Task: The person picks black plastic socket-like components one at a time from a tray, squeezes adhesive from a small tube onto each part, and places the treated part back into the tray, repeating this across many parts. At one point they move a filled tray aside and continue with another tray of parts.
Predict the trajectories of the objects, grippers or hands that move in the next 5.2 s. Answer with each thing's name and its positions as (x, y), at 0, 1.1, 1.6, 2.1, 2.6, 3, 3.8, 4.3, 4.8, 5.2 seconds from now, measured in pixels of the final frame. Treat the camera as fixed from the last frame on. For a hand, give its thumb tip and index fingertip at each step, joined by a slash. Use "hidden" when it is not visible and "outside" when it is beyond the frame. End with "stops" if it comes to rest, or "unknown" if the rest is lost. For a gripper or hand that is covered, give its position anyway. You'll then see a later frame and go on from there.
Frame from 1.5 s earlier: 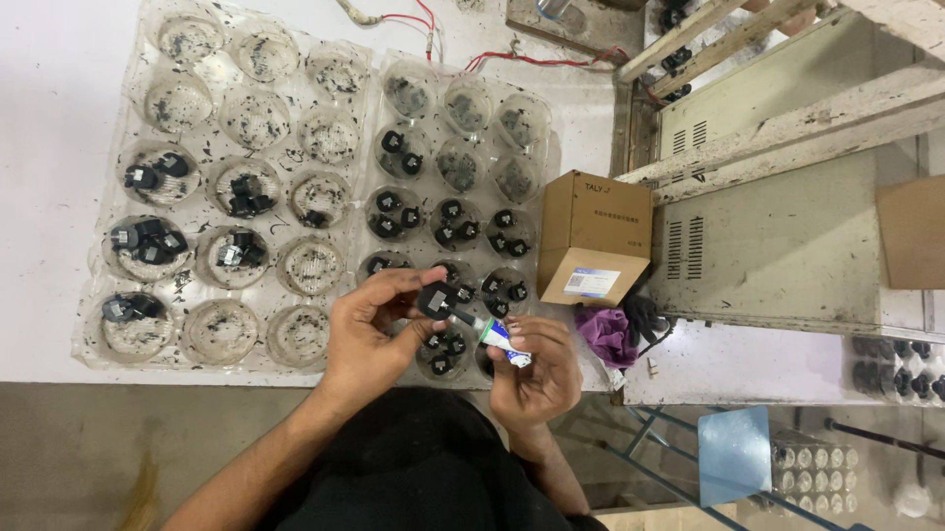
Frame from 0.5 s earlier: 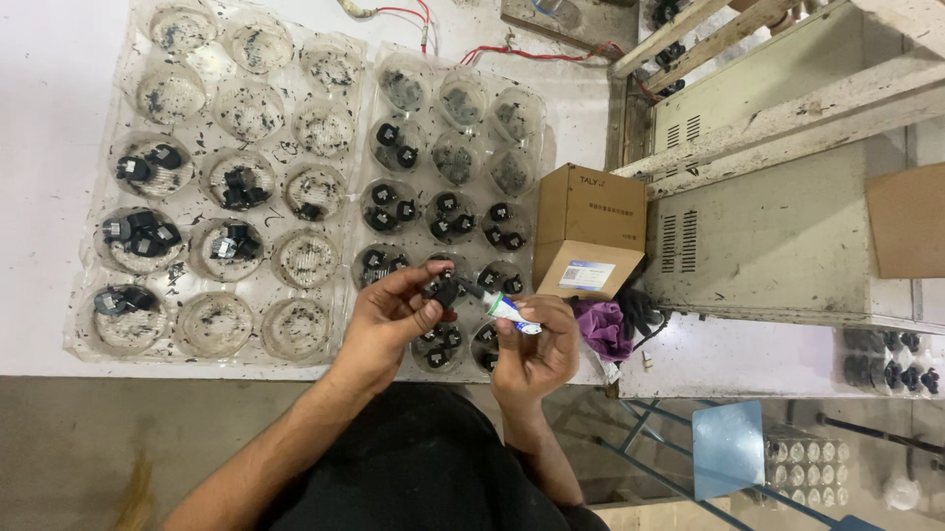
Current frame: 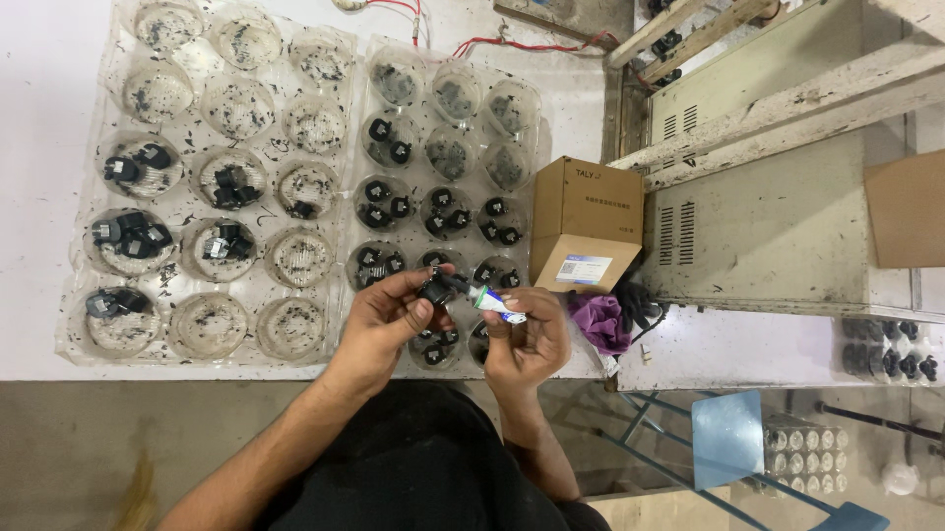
small adhesive tube: (493, 304) (541, 294) (561, 280) (510, 284) (471, 234) (468, 189) (458, 209) (466, 215) (464, 216) (479, 223)
black plastic socket part: (437, 288) (381, 150) stops
black plastic socket part: (303, 209) (303, 209) (303, 209) (311, 180) (322, 145) (403, 145) (406, 178) (416, 184) (411, 185) (435, 211)
left hand: (427, 304)/(438, 277) (392, 158)/(365, 149) (393, 165)/(361, 153) (326, 211)/(301, 186) (357, 145)/(351, 126) (419, 159)/(400, 114) (409, 200)/(408, 163) (418, 207)/(417, 168) (418, 206)/(415, 168) (425, 221)/(438, 204)
right hand: (487, 307)/(512, 303) (540, 303)/(561, 295) (557, 288)/(577, 280) (508, 292)/(527, 279) (464, 247)/(482, 232) (466, 195)/(484, 184) (460, 215)/(476, 208) (467, 221)/(483, 213) (465, 223)/(481, 215) (476, 231)/(497, 224)

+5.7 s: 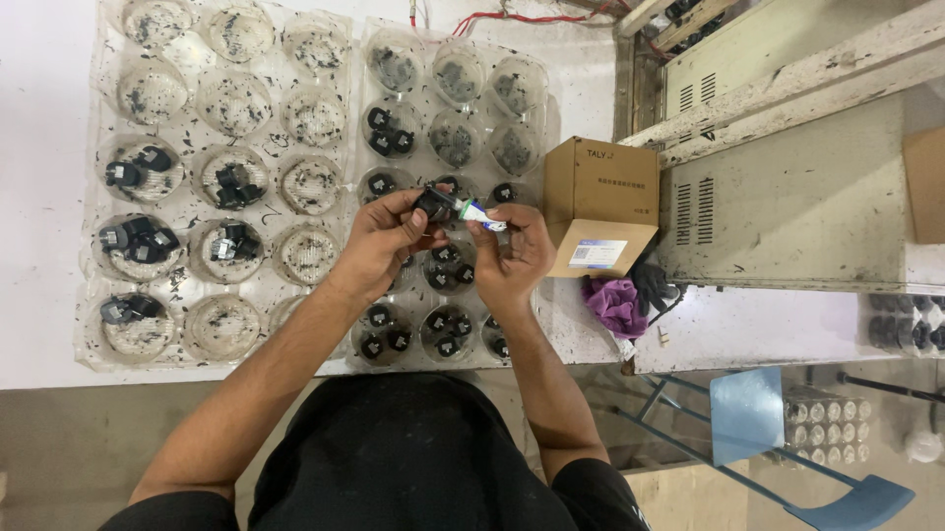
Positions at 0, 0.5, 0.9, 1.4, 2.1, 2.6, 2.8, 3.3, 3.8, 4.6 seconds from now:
small adhesive tube: (477, 215) (479, 217) (542, 232) (564, 246) (514, 252) (487, 260) (498, 262) (496, 263) (496, 285) (502, 286)
black plastic socket part: (434, 204) (432, 207) (426, 149) (449, 133) stops
black plastic socket part: hidden hidden hidden hidden (240, 244) (259, 242) (246, 239) (413, 225) (433, 246) (436, 247)
left hand: (423, 212)/(441, 194) (421, 210)/(440, 194) (441, 153)/(433, 119) (446, 124)/(465, 97) (247, 253)/(226, 234) (269, 253)/(254, 239) (275, 238)/(243, 244) (432, 243)/(415, 204) (434, 263)/(432, 230) (439, 269)/(435, 231)
right hand: (477, 221)/(495, 213) (478, 223)/(496, 215) (538, 239)/(560, 232) (561, 254)/(579, 247) (510, 259)/(527, 248) (485, 266)/(501, 255) (498, 268)/(509, 259) (491, 270)/(513, 261) (487, 290)/(512, 287) (490, 288)/(516, 284)

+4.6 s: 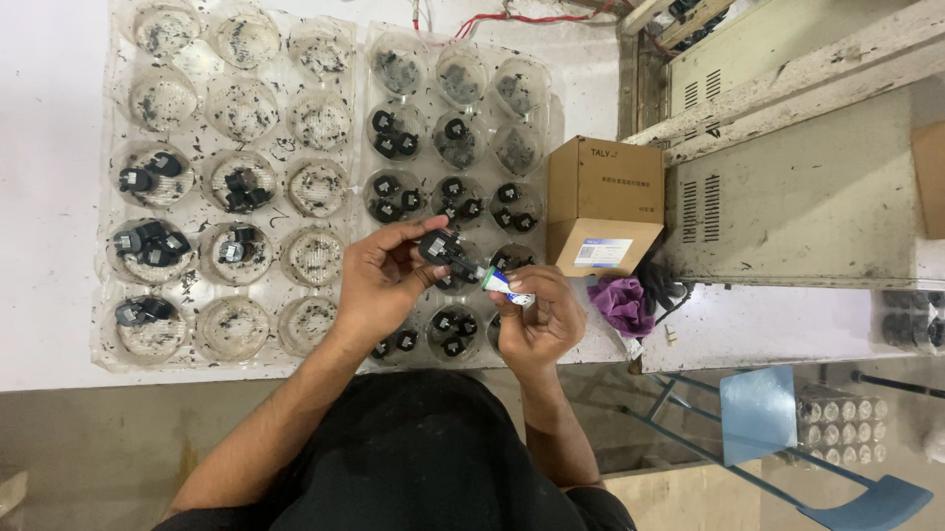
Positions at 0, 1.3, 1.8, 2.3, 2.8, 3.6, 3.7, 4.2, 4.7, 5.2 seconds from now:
small adhesive tube: (503, 286) (520, 261) (563, 314) (580, 376) (637, 413) (717, 417) (744, 394) outside (693, 349) (630, 370)
black plastic socket part: (437, 248) (445, 230) (457, 150) (466, 154) (437, 135) stops
handful of black plastic parts: hidden hidden hidden hidden hidden hidden hidden (829, 183) (829, 183) (804, 172)
left hand: (441, 269)/(437, 232) (449, 245)/(445, 216) (453, 160)/(471, 131) (463, 149)/(483, 139) (590, 374)/(593, 360) (706, 422)/(705, 419) (742, 400)/(738, 394) outside (681, 362)/(695, 332) (629, 385)/(634, 365)
right hand: (492, 288)/(518, 284) (515, 270)/(539, 262) (558, 319)/(574, 319) (577, 380)/(592, 384) (635, 422)/(645, 423) (723, 440)/(727, 435) (741, 426)/(746, 420) (769, 319)/(785, 314) (771, 182)/(819, 164) (763, 147)/(759, 144)

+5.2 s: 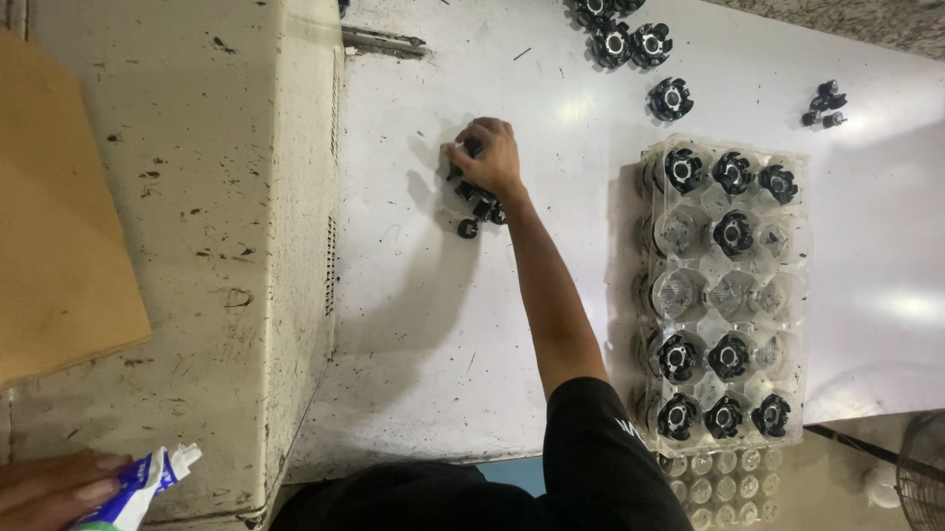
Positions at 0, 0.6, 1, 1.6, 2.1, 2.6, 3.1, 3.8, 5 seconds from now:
small adhesive tube: (133, 494) (91, 481) (110, 449) (230, 435) outside outside outside outside hidden
handful of black plastic parts: (477, 184) (477, 225) (471, 244) (438, 331) (233, 462) outside outside outside outside
left hand: (119, 520)/(144, 486) (138, 503)/(148, 471) (164, 466)/(152, 437) (211, 438)/(192, 427) outside outside outside outside unknown
right hand: (445, 146)/(461, 140) (446, 243)/(474, 203) (440, 247)/(462, 233) (447, 297)/(441, 305) (241, 418)/(244, 426) outside outside outside (522, 292)/(554, 290)

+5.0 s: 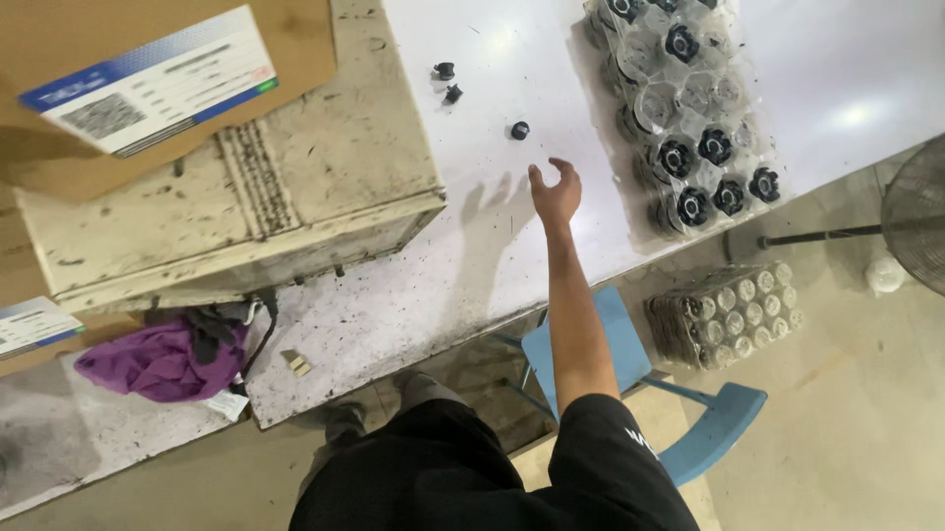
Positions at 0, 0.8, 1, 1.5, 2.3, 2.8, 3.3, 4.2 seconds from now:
small handful of black plastic parts: hidden hidden hidden (443, 260) outside outside outside outside
right hand: (526, 156)/(552, 145) (410, 101)/(419, 90) (405, 130)/(418, 121) (433, 233)/(420, 236) outside outside outside outside

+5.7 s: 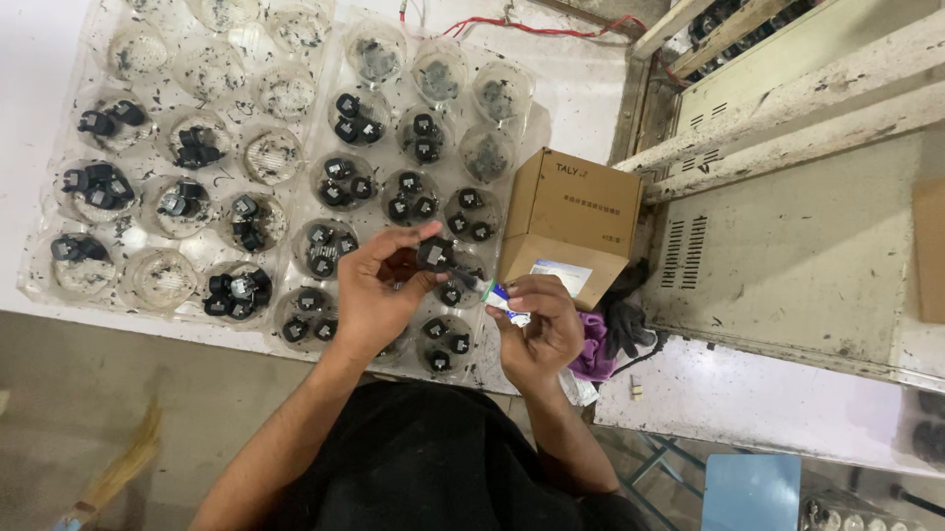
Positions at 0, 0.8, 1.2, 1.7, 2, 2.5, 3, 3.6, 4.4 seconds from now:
small adhesive tube: (505, 301) (502, 296) (499, 293) (506, 287) (501, 291) (500, 294) (549, 299) (536, 309) (536, 299)
black plastic socket part: (436, 254) (441, 258) (437, 253) (446, 263) (454, 273) (449, 275) (388, 171) (414, 143) (409, 146)
left hand: (438, 272)/(436, 232) (441, 278)/(436, 240) (439, 273)/(433, 234) (441, 277)/(442, 246) (443, 289)/(452, 262) (435, 284)/(452, 266) (404, 177)/(385, 150) (442, 140)/(412, 138) (421, 150)/(402, 133)
right hand: (487, 305)/(516, 304) (498, 296)/(512, 297) (496, 294)/(512, 293) (492, 287)/(518, 287) (489, 291)/(514, 294) (491, 295)/(513, 296) (539, 302)/(565, 301) (526, 313)/(548, 311) (527, 304)/(548, 300)

